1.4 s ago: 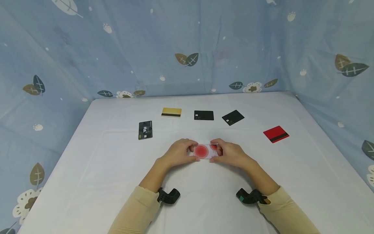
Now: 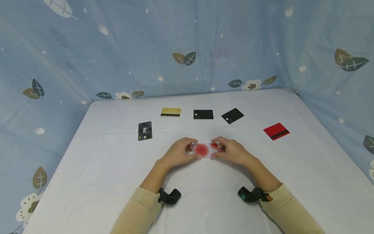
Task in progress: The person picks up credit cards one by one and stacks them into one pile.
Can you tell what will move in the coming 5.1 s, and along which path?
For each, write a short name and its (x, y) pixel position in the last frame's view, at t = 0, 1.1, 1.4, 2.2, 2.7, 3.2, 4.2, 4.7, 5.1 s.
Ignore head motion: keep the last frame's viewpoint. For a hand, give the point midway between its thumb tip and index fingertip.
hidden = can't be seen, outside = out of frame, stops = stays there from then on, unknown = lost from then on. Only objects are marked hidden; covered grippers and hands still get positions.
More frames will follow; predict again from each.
red card with black stripe: (276, 131) (276, 131) (276, 131) (276, 131) (276, 131) (276, 131) (273, 131) (269, 132) (270, 136)
left hand: (197, 150) (214, 138) (223, 137) (243, 136) (258, 137) (267, 141) (269, 139) (264, 137) (263, 138)
right hand: (211, 151) (228, 138) (234, 136) (255, 133) (267, 132) (279, 130) (280, 133) (277, 135) (277, 138)

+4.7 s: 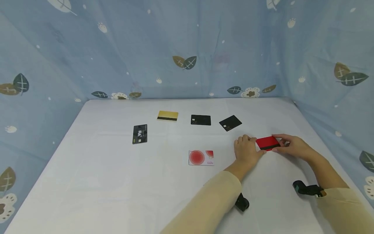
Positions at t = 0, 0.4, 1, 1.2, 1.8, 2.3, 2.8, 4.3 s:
red card with black stripe: (268, 143) (269, 148) (267, 151) (267, 154) (266, 156) (265, 159) (262, 159) (253, 157)
left hand: (261, 146) (260, 147) (260, 150) (259, 151) (257, 155) (258, 156) (258, 155) (246, 153)
right hand: (274, 144) (274, 147) (275, 153) (275, 155) (272, 158) (271, 162) (269, 161) (261, 158)

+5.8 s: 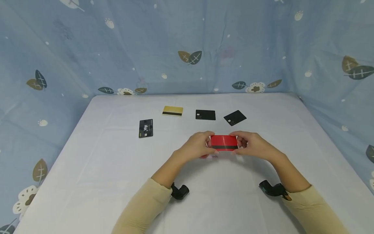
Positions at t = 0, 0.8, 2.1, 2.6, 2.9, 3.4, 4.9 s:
red card with black stripe: (224, 143) (208, 148) (206, 151) (207, 150) (208, 151) (208, 151) (214, 151)
left hand: (216, 144) (201, 151) (196, 153) (197, 154) (197, 154) (198, 154) (205, 138)
right hand: (230, 146) (213, 151) (213, 153) (214, 153) (214, 154) (215, 154) (229, 140)

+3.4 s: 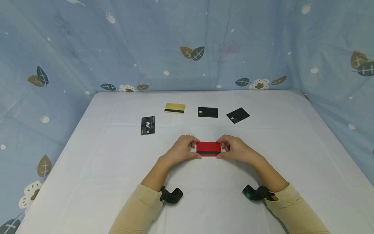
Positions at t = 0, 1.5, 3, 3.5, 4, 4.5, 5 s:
left hand: (199, 151) (207, 136) (230, 121) stops
right hand: (216, 152) (231, 138) (249, 122) (247, 117) (244, 114) (242, 115) (242, 117)

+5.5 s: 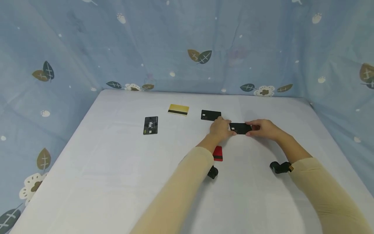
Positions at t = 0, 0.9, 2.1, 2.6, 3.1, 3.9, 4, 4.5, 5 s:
black chip card: (240, 129) (242, 130) (242, 132) (243, 132) (241, 130) (239, 133) (239, 133) (237, 137) (233, 141)
left hand: (234, 128) (234, 130) (237, 131) (236, 132) (235, 130) (231, 135) (231, 135) (227, 138) (223, 141)
right hand: (247, 129) (249, 132) (248, 134) (248, 134) (247, 133) (246, 137) (246, 137) (243, 141) (240, 144)

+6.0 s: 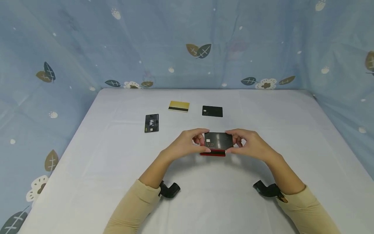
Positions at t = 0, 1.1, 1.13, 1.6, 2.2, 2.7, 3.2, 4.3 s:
black chip card: (219, 141) (214, 145) (214, 145) stops
left hand: (209, 141) (205, 147) (205, 147) (204, 148) (204, 150) (204, 150) (204, 150) (202, 138)
right hand: (226, 144) (220, 148) (220, 148) (219, 150) (218, 151) (217, 151) (218, 151) (223, 141)

